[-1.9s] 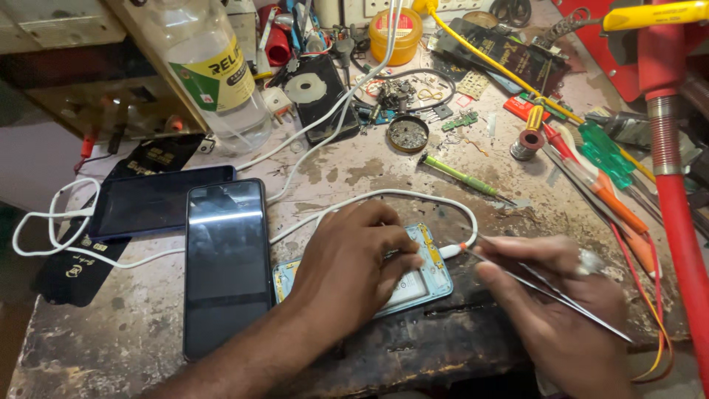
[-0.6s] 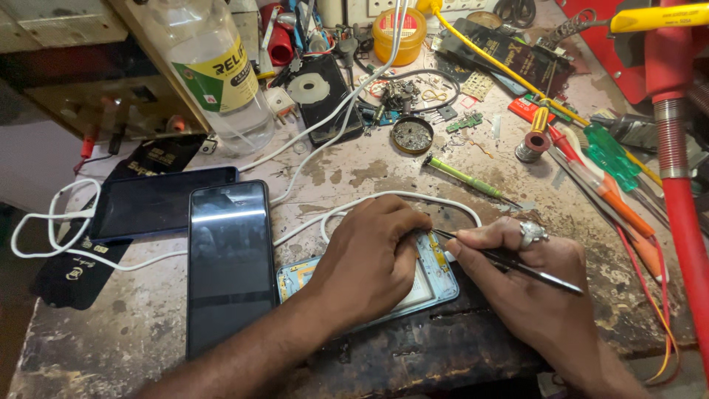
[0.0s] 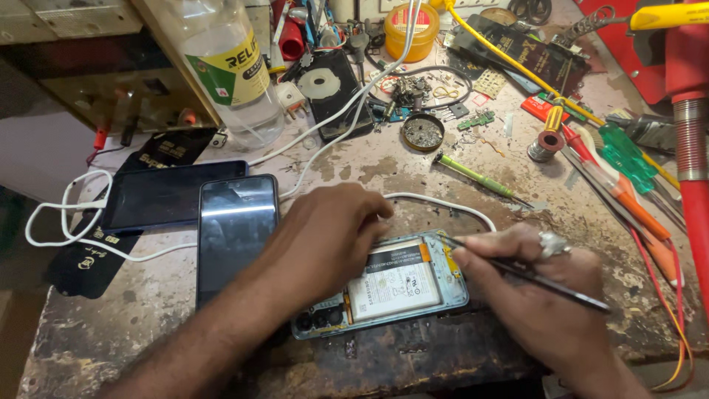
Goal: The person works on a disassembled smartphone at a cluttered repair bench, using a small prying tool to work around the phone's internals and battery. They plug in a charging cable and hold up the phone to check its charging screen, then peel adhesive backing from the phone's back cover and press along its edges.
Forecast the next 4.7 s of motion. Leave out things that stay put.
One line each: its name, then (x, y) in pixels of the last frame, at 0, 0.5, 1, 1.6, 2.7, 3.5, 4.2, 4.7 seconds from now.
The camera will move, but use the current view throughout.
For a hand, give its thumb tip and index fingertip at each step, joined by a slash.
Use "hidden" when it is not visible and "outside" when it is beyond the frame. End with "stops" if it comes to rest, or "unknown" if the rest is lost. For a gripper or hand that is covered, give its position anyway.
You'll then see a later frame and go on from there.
opened light-blue smartphone: (380, 285) (380, 285) (380, 285) (392, 289) (378, 284) (378, 284) (374, 266) (417, 118)
metal tweezers: (530, 276) (539, 316) (534, 322) (470, 322) (549, 322) (577, 304) (598, 269) (598, 269)
left hand: (383, 224)/(387, 221) (396, 236)/(391, 232) (364, 226)/(372, 218) (381, 244)/(377, 239) (323, 254)/(331, 246) (263, 213)/(259, 204) (338, 305)/(332, 239) (411, 160)/(401, 124)
right hand: (466, 257)/(475, 245) (476, 280)/(503, 260) (480, 292)/(497, 272) (432, 322)/(441, 293) (506, 290)/(510, 268) (538, 279)/(547, 236) (436, 276)/(414, 254) (449, 189)/(440, 156)

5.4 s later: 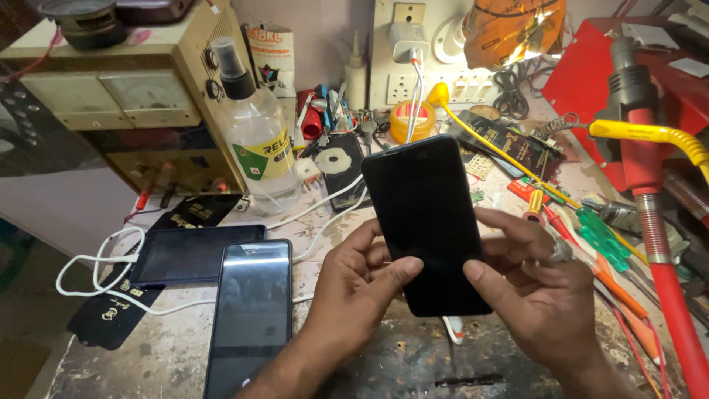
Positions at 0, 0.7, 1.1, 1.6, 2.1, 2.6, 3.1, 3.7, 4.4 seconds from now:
opened light-blue smartphone: (427, 227) (427, 209) (538, 101) (470, 119) (444, 188) (474, 236) (455, 242) (415, 322) (428, 318)
white charging cable with orange band: (452, 330) (452, 330) (452, 330) (371, 204) (360, 238) (349, 213) (368, 235) (419, 271) (419, 271)
left hand: (416, 261)/(414, 224) (421, 254)/(414, 204) outside/(470, 331) (427, 268)/(415, 209) (420, 333)/(410, 259) (366, 267)/(367, 263) (424, 303)/(416, 240) (347, 368)/(346, 344) (353, 258)/(356, 238)
right hand: (475, 271)/(483, 217) (477, 254)/(453, 227) (567, 167)/(554, 141) (524, 179)/(519, 150) (497, 222)/(497, 197) (535, 267)/(536, 240) (522, 278)/(518, 249) (486, 369)/(450, 340) (517, 149)/(523, 152)

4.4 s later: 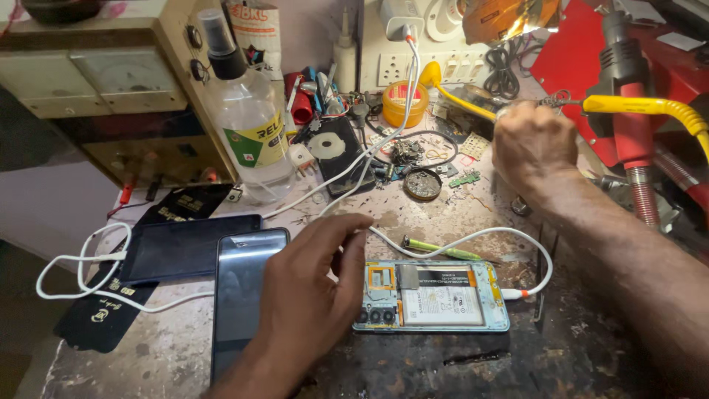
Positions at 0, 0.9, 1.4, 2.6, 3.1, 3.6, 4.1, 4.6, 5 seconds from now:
dark gray phone back cover: hidden (420, 195) (359, 159) (373, 166) (347, 149) (333, 143) (320, 139) (344, 154) (362, 146)
left hand: (360, 241)/(362, 221) (422, 223)/(438, 226) (379, 192)/(383, 182) (404, 212)/(393, 212) (391, 213)/(387, 208) (381, 199)/(375, 196) (377, 183)/(377, 184) (380, 195)/(381, 185) (384, 209)/(383, 210)
right hand: (511, 128)/(516, 131) (507, 262)/(514, 246) (431, 200)/(427, 167) (419, 202)/(406, 179) (414, 198)/(409, 172) (411, 186)/(404, 150) (436, 175)/(426, 140) (446, 164)/(446, 143) (431, 187)/(439, 165)

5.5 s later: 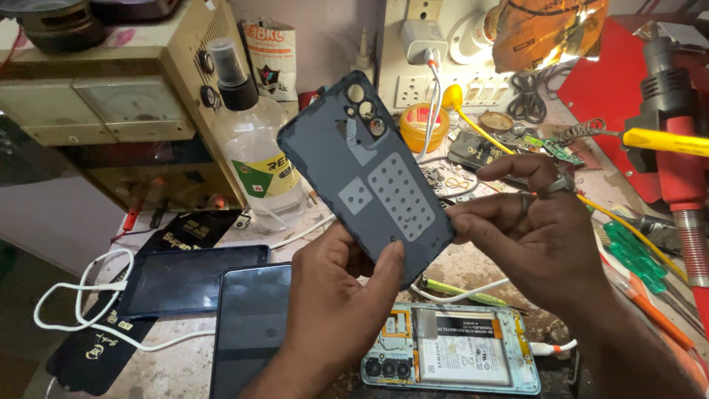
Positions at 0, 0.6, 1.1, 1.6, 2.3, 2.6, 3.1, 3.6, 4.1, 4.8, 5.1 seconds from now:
dark gray phone back cover: (368, 181) (356, 185) (362, 183) (330, 187) (363, 221) (367, 221) (387, 290) (340, 231) (325, 238) (330, 227) (327, 246)
left hand: (399, 245)/(397, 237) (397, 239)/(397, 227) (403, 252)/(398, 249) (397, 240)/(396, 238) (409, 254)/(408, 238) (405, 258)/(399, 244) (420, 275)/(425, 238) (400, 256)/(413, 262) (397, 254)/(400, 270) (403, 254)/(413, 254) (404, 249)/(412, 249)
right hand: (464, 224)/(480, 181) (500, 194)/(484, 205) (462, 223)/(474, 194) (472, 198)/(477, 172) (459, 213)/(475, 193) (447, 214)/(461, 197) (454, 219)/(463, 200) (463, 220)/(471, 198) (426, 257)/(434, 248) (448, 230)/(465, 197) (446, 232)/(467, 204)

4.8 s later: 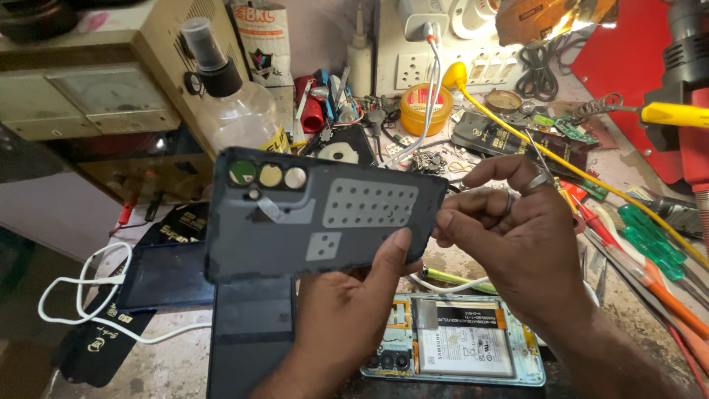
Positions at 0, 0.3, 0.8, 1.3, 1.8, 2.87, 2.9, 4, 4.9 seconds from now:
dark gray phone back cover: (323, 215) (321, 235) (313, 204) (311, 218) (319, 234) (312, 219) (311, 217) (326, 202) (307, 209)
left hand: (399, 242)/(410, 241) (400, 237)/(409, 236) (379, 216)/(392, 209) (399, 235)/(402, 240) (402, 236)/(395, 243) (396, 235)/(399, 240) (393, 232)/(398, 237) (394, 229)/(399, 220) (391, 232)/(399, 228)
right hand: (446, 216)/(464, 181) (445, 218)/(467, 188) (436, 235)/(446, 189) (432, 222)/(449, 175) (426, 235)/(451, 183) (427, 230)/(446, 169) (428, 229)/(447, 165) (458, 204)/(457, 177) (442, 212)/(446, 182)

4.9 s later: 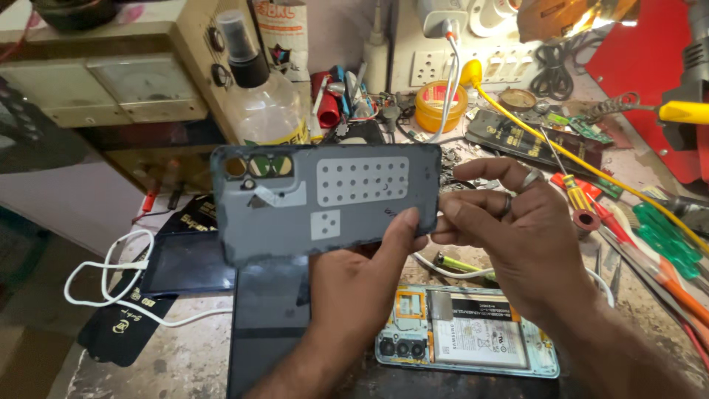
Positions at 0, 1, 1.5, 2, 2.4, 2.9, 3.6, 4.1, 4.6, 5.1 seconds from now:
dark gray phone back cover: (326, 199) (328, 214) (329, 214) (448, 188) (441, 294) (482, 318) (492, 315) (485, 307) stops
left hand: (408, 223)/(415, 220) (417, 228)/(422, 222) (416, 228)/(422, 220) (495, 273)/(485, 247) (424, 224)/(417, 200) (408, 260)/(413, 241) (404, 218)/(405, 218) (376, 196)/(373, 183) (403, 248)/(407, 230) (385, 210)/(392, 220)
right hand: (458, 204)/(463, 175) (462, 201)/(452, 198) (462, 215)/(447, 205) (517, 161)/(513, 141) (450, 251)/(437, 212) (455, 274)/(445, 246) (463, 265)/(452, 240) (461, 254)/(454, 236) (452, 262)/(441, 240) (457, 258)/(451, 242)

